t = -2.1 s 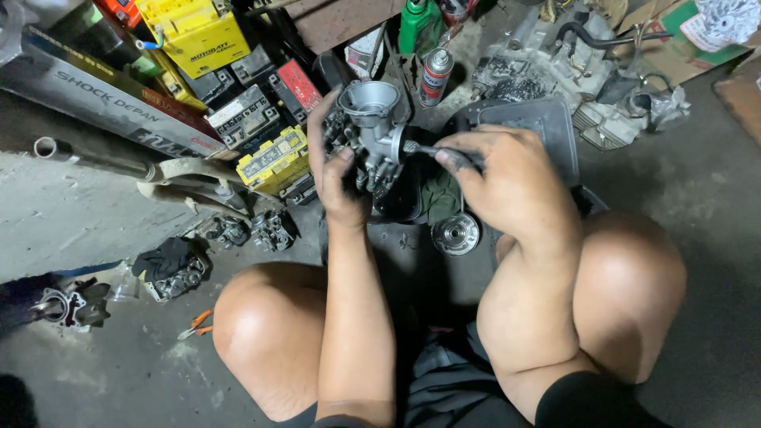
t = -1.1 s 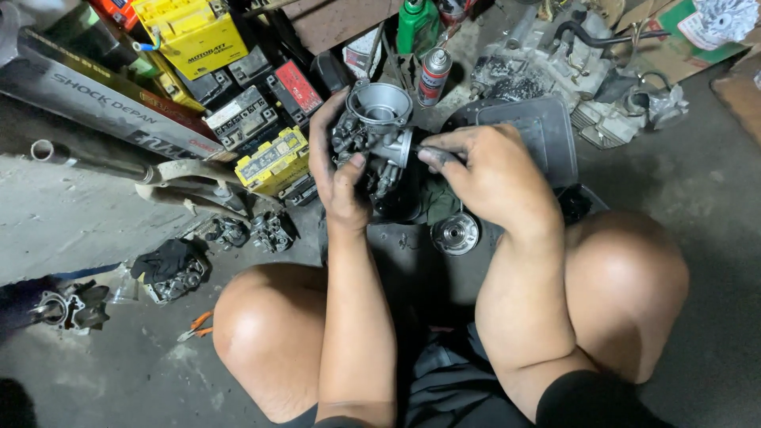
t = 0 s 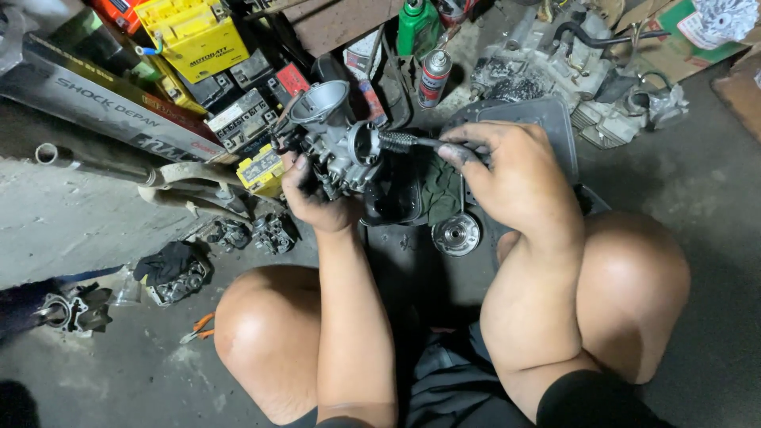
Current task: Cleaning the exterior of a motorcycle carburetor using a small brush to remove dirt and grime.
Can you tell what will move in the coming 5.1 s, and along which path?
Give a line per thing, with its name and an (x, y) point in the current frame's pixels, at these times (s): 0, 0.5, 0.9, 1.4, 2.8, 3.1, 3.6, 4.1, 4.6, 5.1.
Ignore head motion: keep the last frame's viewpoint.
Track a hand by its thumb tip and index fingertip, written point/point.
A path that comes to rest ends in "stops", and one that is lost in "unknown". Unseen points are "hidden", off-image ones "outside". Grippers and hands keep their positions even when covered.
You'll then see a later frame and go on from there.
silver motorcycle carburetor: (333, 140) (358, 141) (354, 134) (359, 137) (369, 142) (378, 143) (362, 143) stops
small dark toothbrush: (428, 143) (439, 144) (439, 141) (440, 141) (442, 139) (438, 148) (444, 116) (420, 128) (425, 128) (428, 139)
left hand: (300, 163)/(298, 126) (347, 163)/(325, 95) (338, 153)/(319, 91) (336, 147)/(324, 102) (345, 135)/(338, 103) (353, 134)/(342, 105) (322, 132)/(324, 113) (316, 130)/(329, 122) (312, 130)/(331, 128) (318, 120)/(334, 116)
right hand: (452, 154)/(443, 142) (452, 154)/(443, 144) (452, 148)/(443, 138) (455, 148)/(451, 136) (456, 147)/(454, 137) (448, 158)/(444, 147) (462, 129)/(460, 116) (432, 142)/(432, 129) (439, 140)/(437, 128) (439, 149)/(440, 139)

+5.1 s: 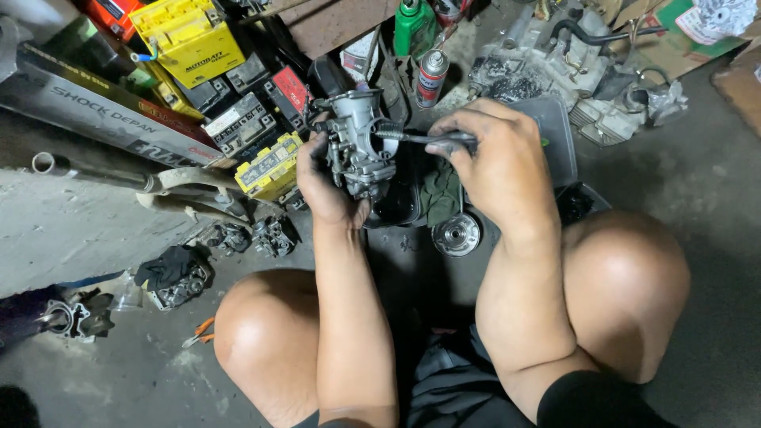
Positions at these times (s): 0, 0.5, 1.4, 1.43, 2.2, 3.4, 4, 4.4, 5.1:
silver motorcycle carburetor: (359, 143) (359, 143) (362, 146) (362, 146) (361, 147) (381, 138) (352, 145) stops
small dark toothbrush: (423, 139) (429, 136) (441, 119) (442, 122) (411, 130) (429, 122) (445, 125) (417, 159) (438, 142)
left hand: (313, 122)/(329, 118) (319, 128)/(327, 112) (321, 125)/(332, 114) (320, 126)/(332, 115) (312, 135)/(329, 124) (335, 139)/(358, 128) (314, 159)/(319, 121) (339, 165)/(318, 102) (336, 162)/(315, 108)
right hand: (434, 148)/(435, 138) (444, 142)/(443, 133) (451, 134)/(457, 125) (451, 135)/(456, 126) (429, 139)/(425, 131) (445, 131)/(438, 123) (464, 132)/(457, 123) (425, 167)/(419, 156) (459, 153)/(444, 141)

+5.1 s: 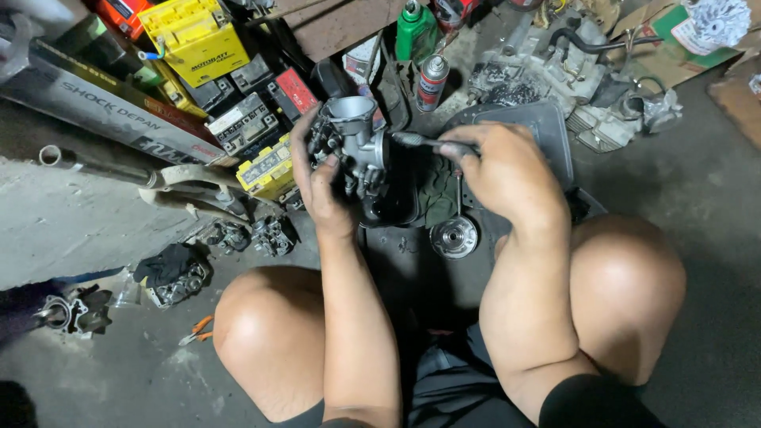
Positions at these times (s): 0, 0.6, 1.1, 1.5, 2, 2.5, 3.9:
silver motorcycle carburetor: (352, 145) (342, 149) (342, 153) (341, 154) (319, 159) (358, 159) (350, 155)
small dark toothbrush: (436, 144) (445, 149) (441, 147) (436, 146) (430, 145) (419, 170) (422, 161)
left hand: (336, 163)/(316, 109) (328, 166)/(307, 110) (302, 168)/(310, 149) (301, 168)/(308, 144) (292, 176)/(295, 144) (340, 191)/(314, 119) (337, 183)/(313, 115)
right hand: (457, 155)/(442, 143) (459, 158)/(455, 150) (419, 162)/(413, 143) (421, 167)/(414, 151) (461, 152)/(450, 142) (425, 172)/(412, 163) (428, 167)/(416, 155)

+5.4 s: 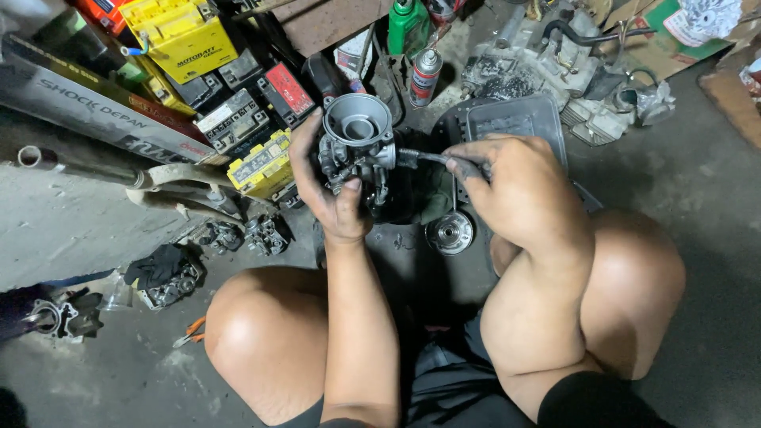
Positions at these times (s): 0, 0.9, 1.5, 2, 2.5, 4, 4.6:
silver motorcycle carburetor: (356, 149) (348, 153) (325, 157) (334, 163) (337, 163) (347, 146) (333, 159)
small dark toothbrush: (441, 158) (430, 158) (420, 160) (423, 167) (420, 174) (444, 148) (432, 162)
left hand: (362, 183)/(321, 115) (354, 188)/(310, 121) (314, 185)/(286, 115) (310, 186)/(293, 114) (305, 188)/(298, 114) (325, 170)/(319, 107) (299, 182)/(302, 128)
right hand: (461, 165)/(449, 154) (447, 166)/(436, 157) (435, 172)/(428, 157) (436, 182)/(430, 161) (435, 186)/(426, 167) (464, 165)/(463, 145) (461, 175)/(452, 153)

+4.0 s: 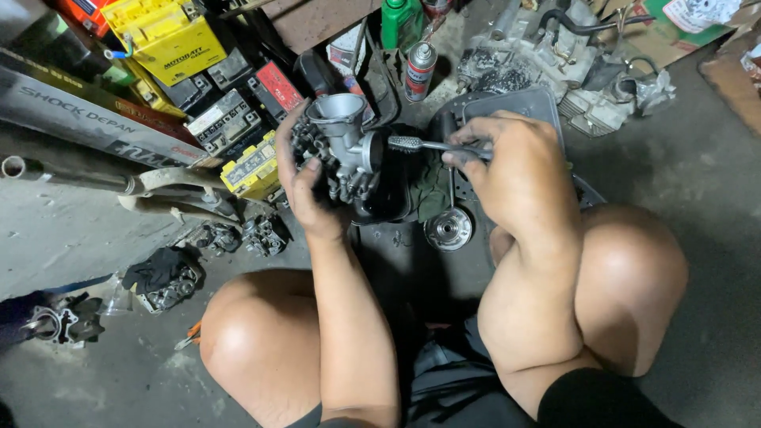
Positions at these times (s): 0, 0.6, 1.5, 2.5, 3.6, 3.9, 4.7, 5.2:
silver motorcycle carburetor: (339, 146) (325, 159) (314, 168) (364, 145) (329, 143) (337, 144) (331, 146) (353, 148)
small dark toothbrush: (438, 146) (426, 160) (417, 176) (426, 146) (414, 150) (403, 156) (398, 157) (408, 154)
left hand: (316, 171)/(309, 106) (292, 183)/(293, 128) (296, 187)/(294, 130) (376, 172)/(343, 111) (328, 162)/(289, 111) (336, 164)/(298, 111) (331, 171)/(294, 114) (360, 172)/(319, 112)
right hand: (459, 163)/(457, 142) (455, 173)/(446, 151) (448, 191)/(432, 170) (446, 153)/(441, 144) (431, 153)/(418, 146) (399, 165)/(388, 158) (403, 163)/(392, 154) (411, 163)/(401, 157)

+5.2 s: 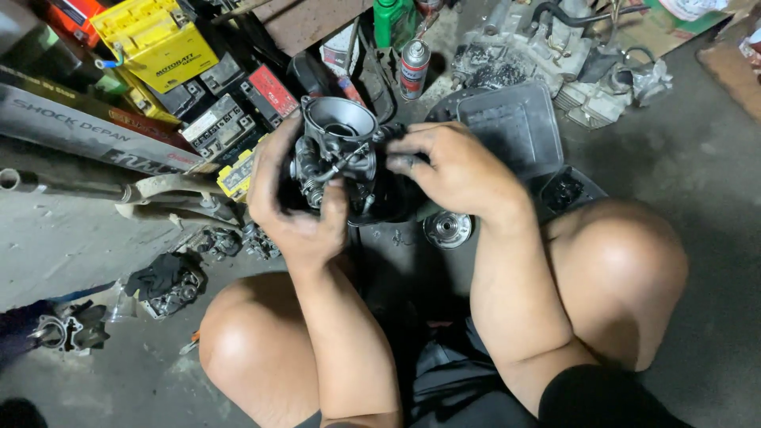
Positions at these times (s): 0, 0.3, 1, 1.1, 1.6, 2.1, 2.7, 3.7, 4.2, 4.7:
silver motorcycle carburetor: (335, 151) (349, 154) (346, 153) (345, 153) (314, 156) (289, 161) (294, 165) (340, 161) (336, 156) (345, 159)
small dark toothbrush: (396, 155) (403, 162) (404, 160) (402, 166) (401, 161) (408, 146) (392, 172) (398, 187) (396, 185) (404, 149)
left hand: (344, 175)/(301, 117) (356, 181)/(315, 120) (359, 180)/(317, 121) (355, 181)/(314, 123) (316, 190)/(277, 132) (273, 188)/(246, 129) (258, 185)/(269, 174) (291, 157)/(304, 149) (292, 163)/(313, 132) (305, 163)/(314, 153)
right hand: (399, 163)/(389, 158) (409, 171)/(401, 176) (410, 163)/(400, 168) (408, 171)/(397, 175) (417, 167)/(404, 161) (424, 153)/(416, 143) (401, 179)/(400, 169) (414, 192)/(404, 183) (406, 182)/(402, 187) (416, 147)/(412, 158)

